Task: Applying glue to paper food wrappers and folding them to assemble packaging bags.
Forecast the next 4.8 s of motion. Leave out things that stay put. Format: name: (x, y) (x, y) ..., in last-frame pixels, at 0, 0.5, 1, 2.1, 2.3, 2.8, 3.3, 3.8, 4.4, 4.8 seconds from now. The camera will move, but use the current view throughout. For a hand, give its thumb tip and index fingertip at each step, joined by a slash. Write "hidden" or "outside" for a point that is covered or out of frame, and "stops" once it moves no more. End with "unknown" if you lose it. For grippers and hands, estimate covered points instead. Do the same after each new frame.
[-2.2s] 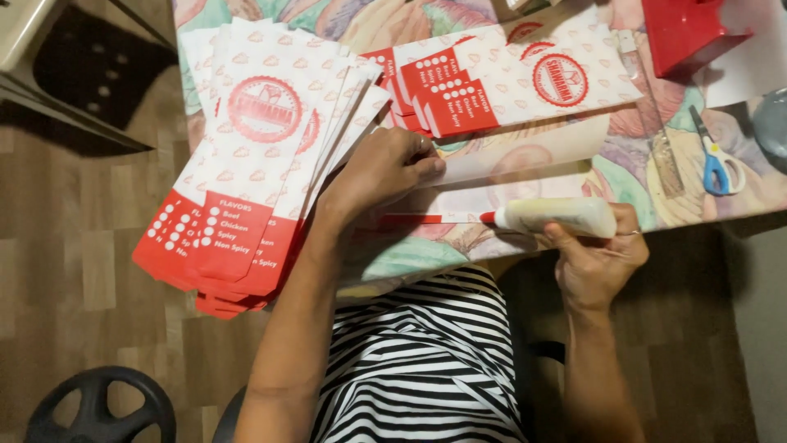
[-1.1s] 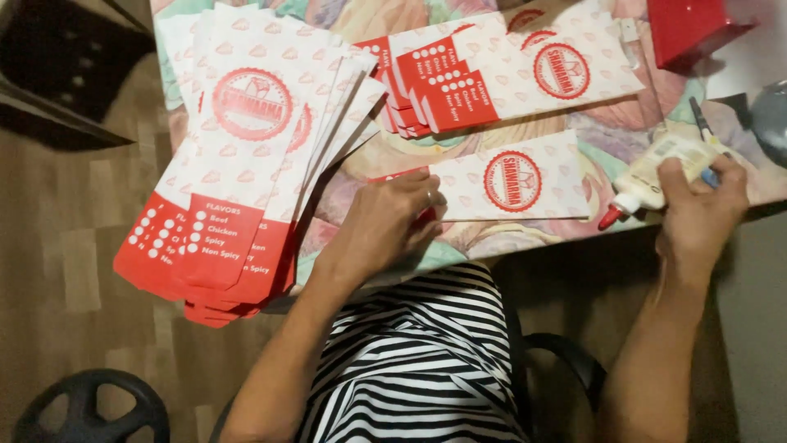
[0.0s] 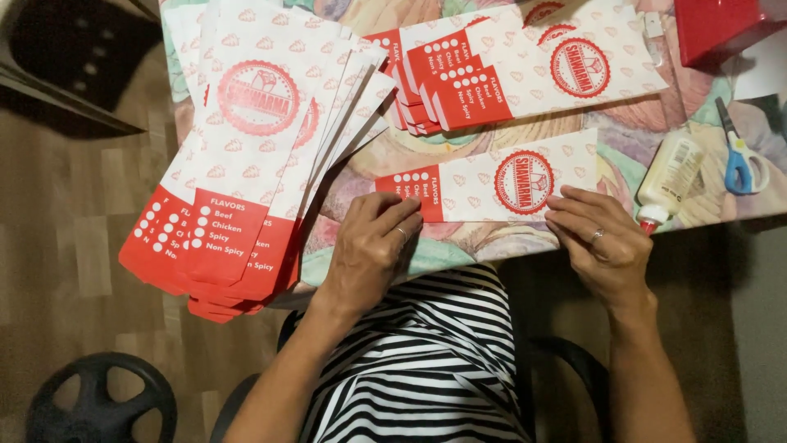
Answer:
glue bottle with red tip: (669, 177) (669, 177) (669, 177) (669, 177) (669, 177) (669, 177) (669, 177) (672, 180) (602, 213) (683, 214)
red and white shawarma wrapper: (489, 185) (490, 184) (488, 185) (492, 187) (489, 188) (486, 249) (265, 166) stops
red and white shawarma wrapper: (550, 75) (550, 75) (550, 75) (550, 75) (550, 75) (552, 75) (492, 180) (497, 183) (503, 185) (507, 183)
left hand: (417, 225)/(421, 210) (435, 225)/(440, 214) (430, 226)/(428, 233) (413, 219)/(396, 174) (403, 223)/(395, 171) (460, 260)/(496, 234) (236, 180)/(179, 122) (440, 209)/(438, 216) (431, 173)/(423, 173) (431, 172)/(423, 174)
right hand: (548, 217)/(548, 213) (557, 210)/(551, 214) (484, 211)/(490, 156) (449, 296)/(487, 200) (538, 271)/(590, 212) (584, 116)/(587, 63) (497, 218)/(497, 187) (644, 195)/(677, 168) (595, 213)/(630, 210) (682, 207)/(725, 210)

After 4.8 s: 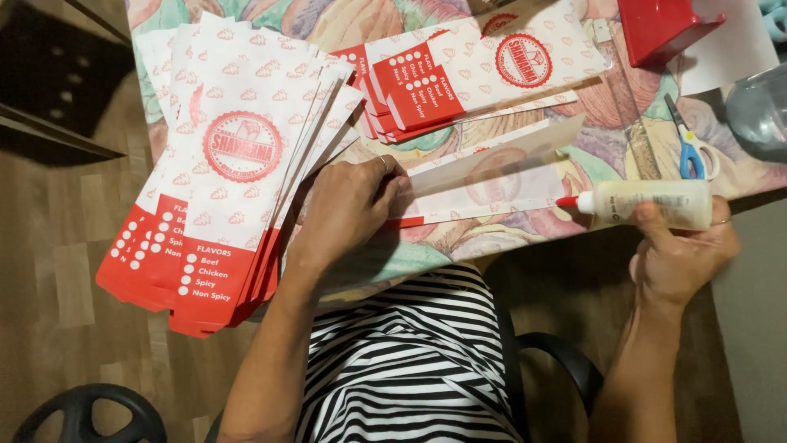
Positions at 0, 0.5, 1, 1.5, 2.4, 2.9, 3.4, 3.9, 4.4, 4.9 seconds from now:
glue bottle with red tip: (642, 204) (598, 206) (458, 214) (607, 174) (618, 174) stops
left hand: (402, 178)/(396, 181) (401, 175)/(394, 180) (400, 170)/(399, 177) (418, 220)/(412, 217) (414, 220)/(411, 221) (419, 238)/(418, 224) (417, 227)/(410, 228) (383, 240)/(382, 221) (375, 236)/(376, 224) (383, 228)/(384, 218)
right hand: (641, 198)/(681, 198) (596, 203)/(635, 203) (456, 222)/(486, 204) (622, 166)/(650, 144) (531, 209)/(529, 206) (423, 208)/(412, 167) (503, 193)/(516, 143) stops

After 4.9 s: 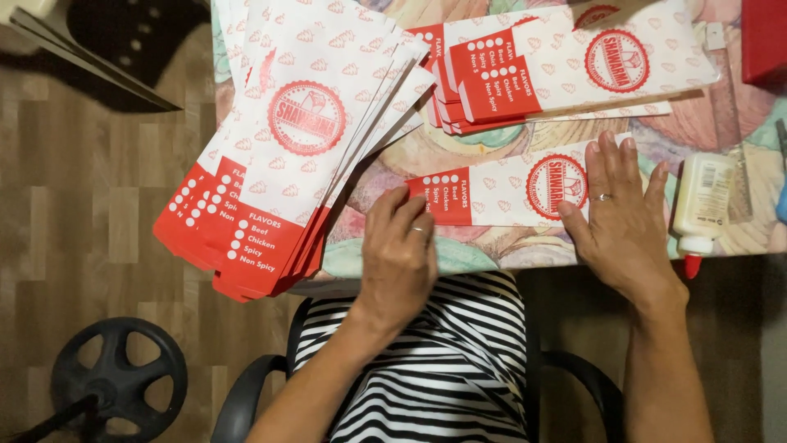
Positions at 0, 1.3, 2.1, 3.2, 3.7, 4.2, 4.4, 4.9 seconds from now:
glue bottle with red tip: (702, 203) (702, 203) (702, 203) (681, 228) (735, 229) (612, 228) (566, 226) (575, 207)
red and white shawarma wrapper: (523, 190) (518, 191) (293, 143) stops
red and white shawarma wrapper: (584, 69) (584, 69) (527, 193) (542, 196) (543, 197) (544, 191) (542, 185) (539, 180)
left hand: (431, 221)/(434, 211) (460, 232)/(488, 182) (270, 156)/(232, 107) (469, 197)/(461, 202) (467, 193)/(461, 197) (466, 182)/(461, 191) (463, 180)/(458, 189) (476, 202)/(475, 199)
right hand: (564, 206)/(593, 147) (619, 229)/(652, 198) (529, 237)/(546, 203) (670, 221)/(711, 220) (723, 219)/(784, 209) (610, 226)/(646, 222) (563, 229)/(594, 223) (588, 212)/(590, 188)

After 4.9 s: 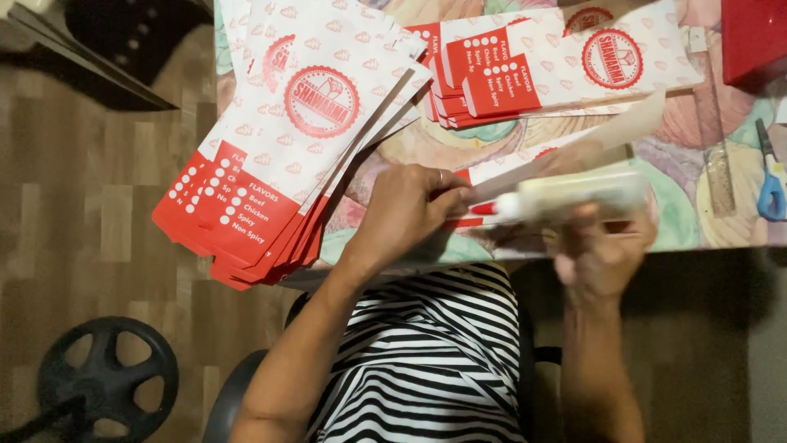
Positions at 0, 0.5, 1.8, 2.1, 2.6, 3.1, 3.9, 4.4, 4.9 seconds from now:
glue bottle with red tip: (569, 198) (716, 189) stops
red and white shawarma wrapper: (535, 172) (530, 183) (520, 187) (519, 189) (525, 186) (525, 185) (523, 184) (520, 185) (535, 182)
left hand: (474, 194)/(472, 192) (473, 220)/(469, 218) (466, 238)/(470, 222) (452, 239)/(424, 238) (449, 223)/(438, 176) (437, 227)/(440, 215) (513, 212)/(512, 155) (437, 223)/(427, 175) (445, 220)/(484, 175)
right hand: (582, 204)/(583, 182) (727, 172)/(758, 159) (519, 206)/(523, 145) (541, 220)/(559, 140) (548, 215)/(594, 124) (548, 212)/(593, 126) (547, 213)/(594, 124) (528, 220)/(601, 129) (620, 207)/(685, 160)

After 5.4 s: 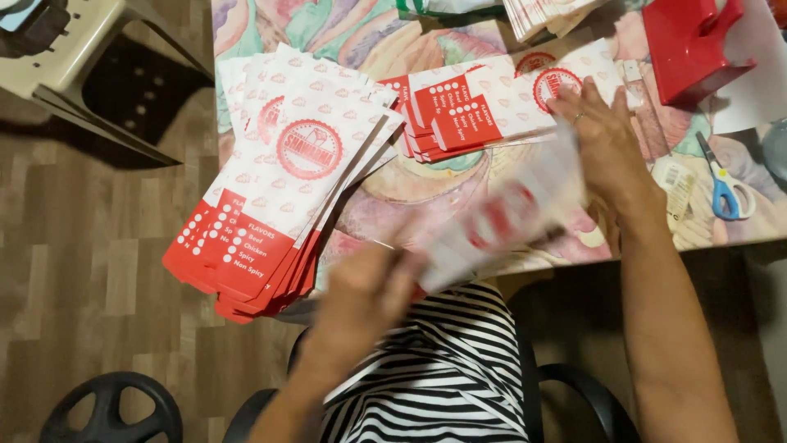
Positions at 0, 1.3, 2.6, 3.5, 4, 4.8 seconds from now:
glue bottle with red tip: (675, 191) (642, 228) (567, 230) (670, 187) (655, 190) (655, 190)
red and white shawarma wrapper: (480, 228) (287, 171) stops
red and white shawarma wrapper: (531, 101) (506, 211) (504, 205) stops
left hand: (421, 264)/(412, 212) (444, 212)/(435, 218) (442, 203)/(432, 215) (454, 239)/(445, 237) (455, 241)/(451, 241) (459, 260)/(455, 243)
right hand: (581, 138)/(545, 104) (637, 228)/(672, 215) (567, 232)/(596, 211) (688, 174)/(707, 171) (564, 238)/(557, 225) (457, 235)/(451, 202)

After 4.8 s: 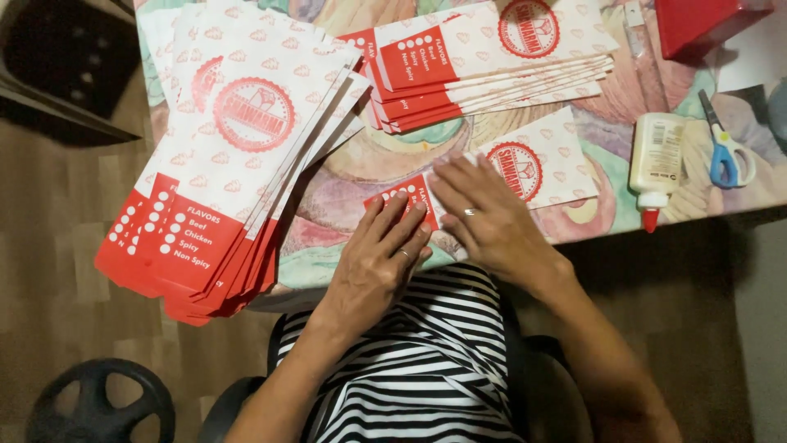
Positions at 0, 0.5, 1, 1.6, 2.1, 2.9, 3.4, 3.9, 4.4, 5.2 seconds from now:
glue bottle with red tip: (655, 161) (655, 161) (655, 161) (655, 161) (655, 161) (679, 190) (652, 188) (685, 190) (518, 198) (653, 166)
red and white shawarma wrapper: (483, 181) (486, 183) (483, 183) (496, 229) (259, 129) stops
red and white shawarma wrapper: (496, 39) (496, 39) (496, 39) (492, 36) (480, 165) (495, 170) (494, 167) (495, 168) (491, 150) (484, 162)
left hand: (436, 245)/(431, 226) (455, 210)/(425, 215) (441, 257)/(368, 190) (435, 256)/(438, 211) (219, 152)/(202, 124) (431, 171)/(416, 180) (426, 169)/(419, 172) (426, 167)/(416, 174) (420, 158)/(420, 166) (438, 201)/(435, 200)
right hand: (434, 217)/(426, 180) (531, 191)/(543, 136) (533, 190)/(543, 133) (545, 88)/(526, 32) (499, 212)/(503, 187) (670, 187)/(725, 174) (644, 188)/(687, 179) (681, 186)/(733, 171) (511, 204)/(546, 191) (665, 150)/(688, 128)

